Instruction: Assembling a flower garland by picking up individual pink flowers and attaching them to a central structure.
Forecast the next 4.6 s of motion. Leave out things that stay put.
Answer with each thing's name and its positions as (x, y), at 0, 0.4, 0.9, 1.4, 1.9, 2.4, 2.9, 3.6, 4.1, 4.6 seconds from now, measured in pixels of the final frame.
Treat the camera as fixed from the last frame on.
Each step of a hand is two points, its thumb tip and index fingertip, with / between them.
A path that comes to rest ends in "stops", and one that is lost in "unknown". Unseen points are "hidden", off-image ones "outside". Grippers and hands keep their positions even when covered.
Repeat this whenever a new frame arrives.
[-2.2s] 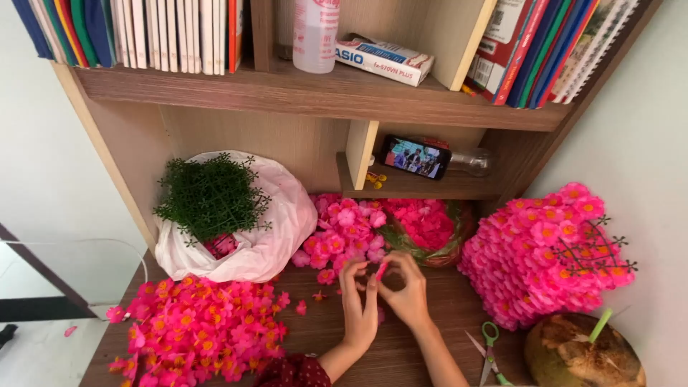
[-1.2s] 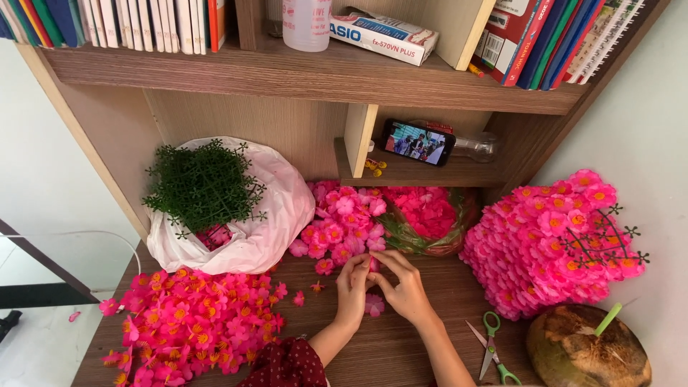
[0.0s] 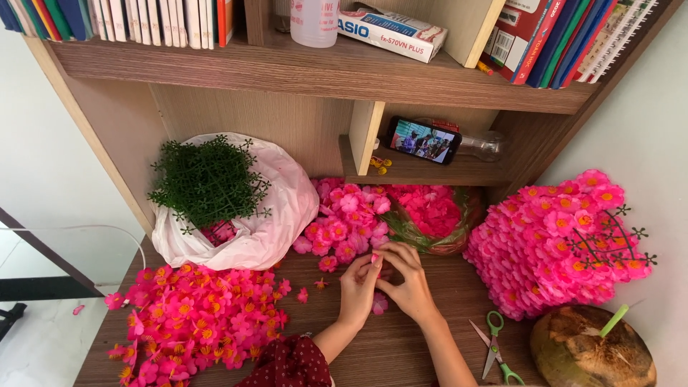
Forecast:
left hand: (380, 262)/(380, 255) (379, 261)/(387, 263) (379, 262)/(386, 270) (377, 261)/(378, 282) (375, 260)/(382, 263) (379, 260)/(373, 281) (377, 259)/(381, 273) (378, 258)/(382, 270) stops

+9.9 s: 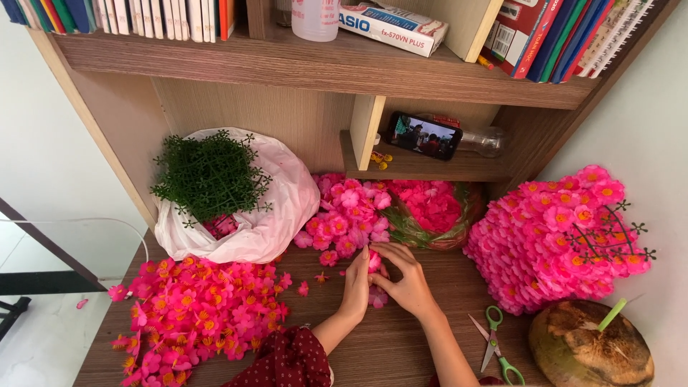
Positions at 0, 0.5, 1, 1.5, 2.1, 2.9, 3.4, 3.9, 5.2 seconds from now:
left hand: (366, 252)/(371, 239) (358, 253)/(358, 244) (366, 260)/(375, 264) (373, 253)/(375, 273) (372, 256)/(383, 266) (373, 255)/(384, 257) (358, 248)/(376, 287) (375, 257)/(389, 263) (369, 254)/(387, 269)
right hand: (368, 276)/(370, 247) (365, 278)/(369, 247) (378, 273)/(372, 247) (384, 260)/(380, 242) (382, 261)/(379, 245) (379, 261)/(376, 247) (384, 258)/(377, 248) (383, 258)/(378, 247) (377, 264)/(381, 260)

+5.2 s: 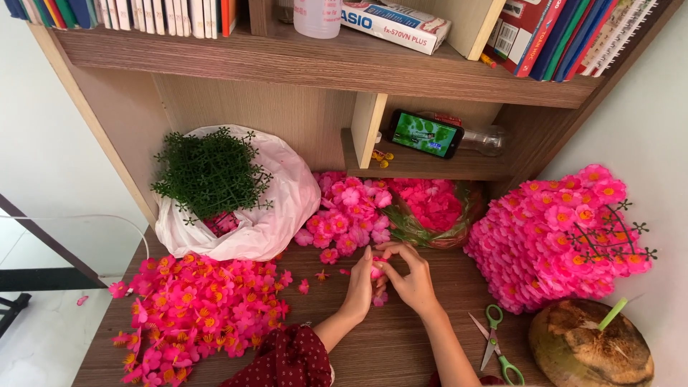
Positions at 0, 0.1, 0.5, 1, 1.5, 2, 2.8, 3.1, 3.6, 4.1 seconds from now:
stack of pink fabric petals: (376, 269) (377, 267) (375, 263) (364, 257) stops
left hand: (370, 252)/(388, 267) (379, 253)/(389, 265) (379, 255)/(390, 262) (366, 251)/(375, 255) (364, 252)/(370, 240) (368, 251)/(379, 251) (378, 254)/(376, 257) (379, 255)/(378, 253) (383, 256)/(380, 255) (361, 251)/(374, 249)
right hand: (378, 262)/(382, 259) (383, 260)/(383, 258) (392, 251)/(388, 246) (401, 245)/(409, 265) (392, 250)/(391, 250) (397, 248)/(405, 231) (387, 256)/(400, 228) (389, 254)/(394, 236) (391, 252)/(393, 247) (392, 261)/(391, 245)

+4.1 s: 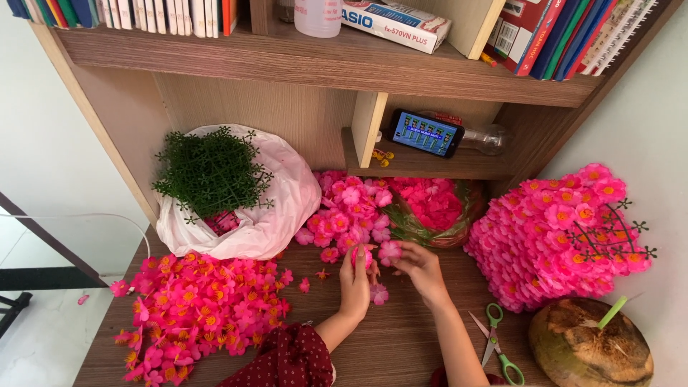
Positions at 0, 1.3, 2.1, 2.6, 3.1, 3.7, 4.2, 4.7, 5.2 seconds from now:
light pink fabric flower piece: (389, 253) (392, 278) stops
left hand: (362, 250)/(374, 248) (383, 254)/(379, 264) (381, 253)/(384, 251) (391, 262)/(384, 268) (381, 257)/(385, 262) (379, 256)/(381, 264) (388, 258)/(389, 263) (369, 252)/(381, 249) (364, 253)/(376, 250)
right hand: (392, 261)/(392, 244) (422, 174)/(442, 150) (399, 239)/(394, 235) (382, 262)/(380, 257) (388, 255)/(390, 253) (383, 255)/(386, 252) (391, 247)/(387, 253) (394, 247)/(394, 244) (393, 253)/(389, 242)

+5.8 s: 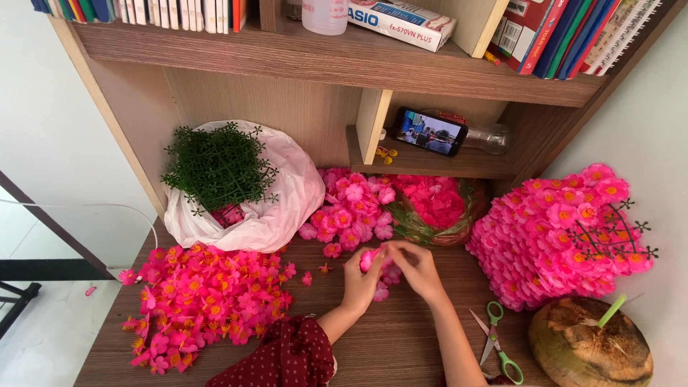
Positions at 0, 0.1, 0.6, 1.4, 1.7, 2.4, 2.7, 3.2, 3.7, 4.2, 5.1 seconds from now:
light pink fabric flower piece: hidden hidden hidden hidden hidden (397, 242) (390, 266) hidden hidden hidden hidden
left hand: (382, 252)/(384, 258) (385, 257)/(385, 260) (368, 246)/(381, 251) (377, 246)/(388, 266) (390, 255)/(387, 264) (382, 251)/(382, 259) (381, 250)/(381, 256) (388, 257)/(386, 260) (369, 246)/(382, 254) (372, 247)/(383, 265) (378, 248)/(385, 260)
right hand: (388, 247)/(382, 245) (381, 253)/(380, 247) (393, 247)/(394, 244) (388, 247)/(388, 249) (390, 249)/(386, 248) (404, 239)/(403, 237) (391, 258)/(388, 253) (387, 246)/(385, 246) (393, 241)/(390, 245) (379, 254)/(381, 251) (377, 258)/(379, 253)

